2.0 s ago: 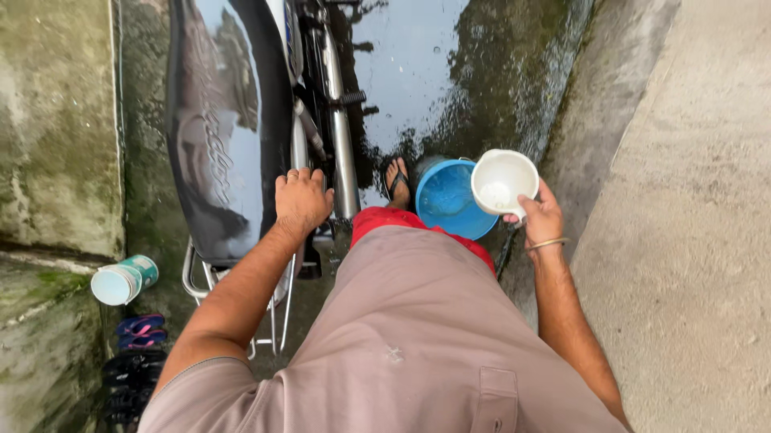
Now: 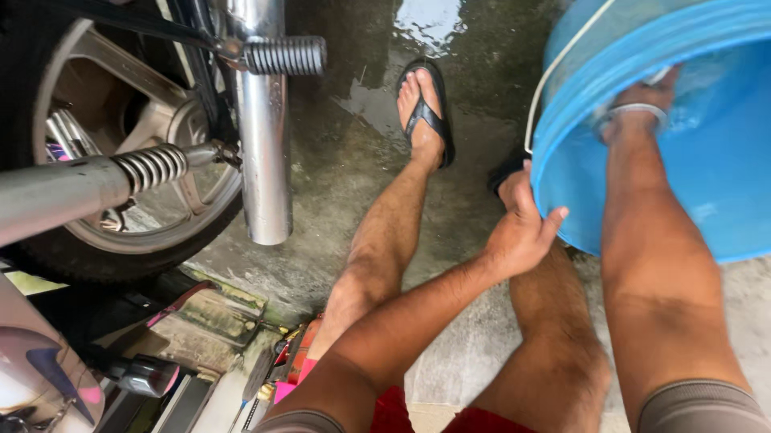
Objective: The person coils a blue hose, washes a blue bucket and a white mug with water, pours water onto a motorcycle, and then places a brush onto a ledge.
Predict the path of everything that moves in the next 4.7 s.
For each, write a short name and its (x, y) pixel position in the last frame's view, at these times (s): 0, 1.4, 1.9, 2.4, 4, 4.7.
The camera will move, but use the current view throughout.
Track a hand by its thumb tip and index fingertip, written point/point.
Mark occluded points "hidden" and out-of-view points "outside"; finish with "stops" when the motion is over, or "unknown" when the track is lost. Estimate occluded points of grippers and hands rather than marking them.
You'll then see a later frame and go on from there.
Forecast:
blue plastic bucket: (669, 126) (715, 135) (715, 135) (685, 163) (624, 91) (624, 91)
white plastic mug: hidden (354, 188) (674, 152) (663, 105) hidden (590, 336)
left hand: (564, 215)/(524, 164) outside (571, 179)/(517, 134) (535, 184)/(509, 142) unknown
right hand: (652, 67)/(653, 54) (330, 157)/(389, 68) (653, 174)/(688, 116) (608, 109)/(612, 104) unknown

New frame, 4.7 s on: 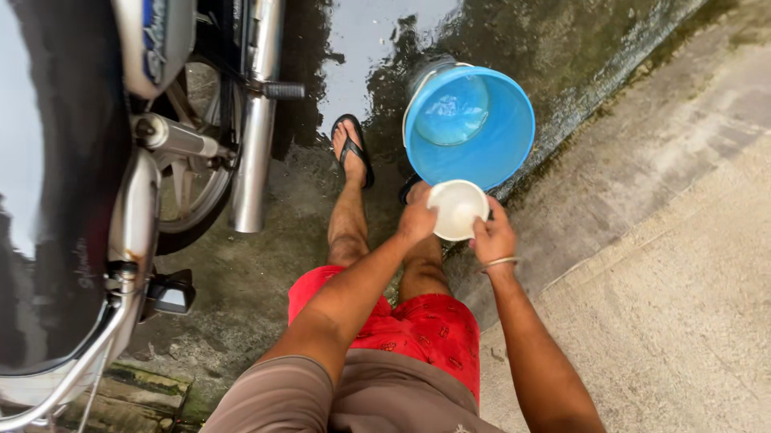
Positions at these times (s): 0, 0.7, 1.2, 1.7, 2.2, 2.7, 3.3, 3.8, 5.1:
blue plastic bucket: (469, 124) (469, 124) (484, 123) (522, 166) (576, 62) (552, 36) (565, 238) outside (345, 224)
white plastic mug: (458, 209) (420, 217) (398, 227) (391, 263) (319, 226) (320, 228) (249, 232) (171, 238) (239, 84)
left hand: (439, 206)/(436, 183) (401, 202)/(405, 188) (389, 208)/(387, 203) (398, 238)/(402, 214) (298, 177)/(310, 160) (307, 190)/(312, 161) (214, 222)/(206, 213) (123, 231)/(123, 215) (269, 344)/(208, 337)
right hand: (477, 220)/(488, 200) (481, 214)/(486, 193) (477, 187)/(474, 180) (536, 270)/(517, 258) unknown

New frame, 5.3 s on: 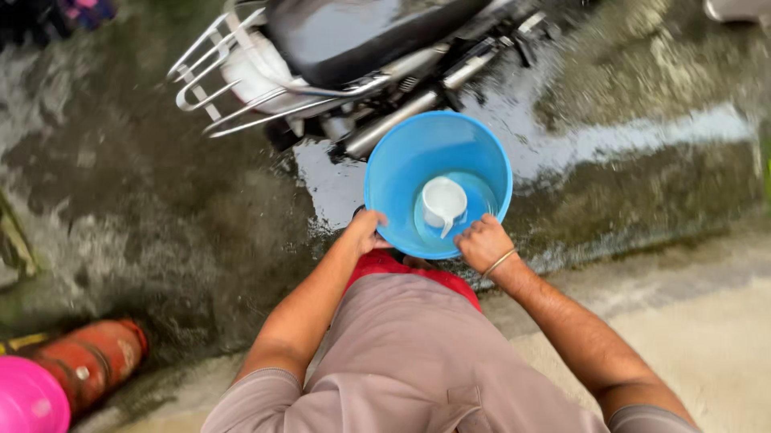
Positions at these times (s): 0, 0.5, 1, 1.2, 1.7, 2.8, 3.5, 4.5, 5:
blue plastic bucket: (437, 184) (299, 225) (176, 213) (150, 187) (103, 93) outside outside outside outside
left hand: (386, 218)/(382, 210) (243, 278)/(237, 260) (108, 274)/(103, 261) (79, 244)/(78, 232) outside outside outside outside outside
right hand: (463, 247)/(466, 248) (221, 382)/(204, 385) outside outside outside outside outside outside outside

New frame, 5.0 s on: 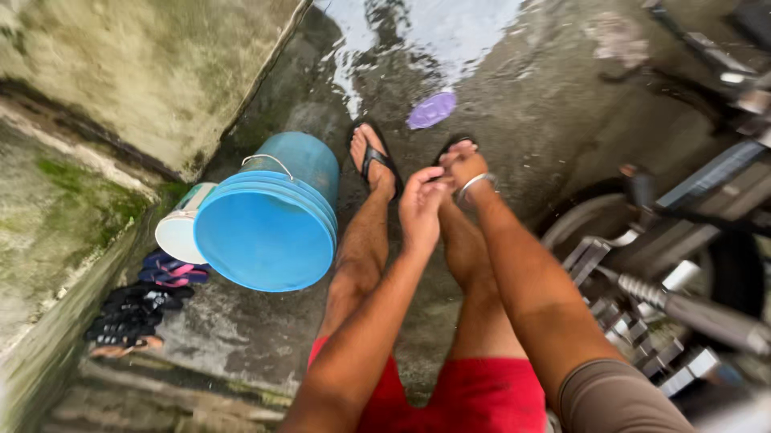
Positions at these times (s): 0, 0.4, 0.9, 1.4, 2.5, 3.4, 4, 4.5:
purple scrub brush with red and white bristles: (431, 109) (438, 111) (516, 174) hidden hidden hidden hidden hidden
left hand: (442, 185)/(441, 171) (420, 158)/(417, 145) (450, 217)/(445, 191) (109, 361)/outside unknown
right hand: (447, 156)/(451, 146) (429, 100)/(456, 108) (519, 163)/(514, 131) unknown

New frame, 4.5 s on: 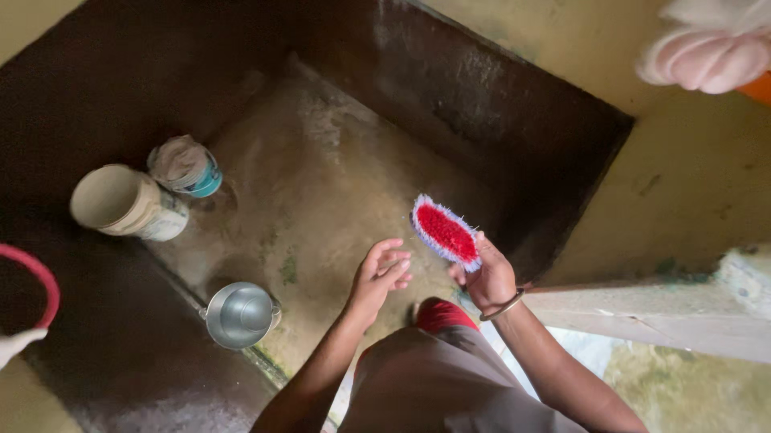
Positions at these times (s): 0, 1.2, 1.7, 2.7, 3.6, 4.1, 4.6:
purple scrub brush with red and white bristles: (446, 233) outside outside hidden hidden hidden hidden
left hand: (402, 264)/(397, 244) (345, 74)/(351, 59) (344, 55)/(346, 46) (432, 234)/(447, 239) outside outside outside
right hand: (481, 236)/(460, 241) outside outside (428, 277)/(435, 273) outside outside outside

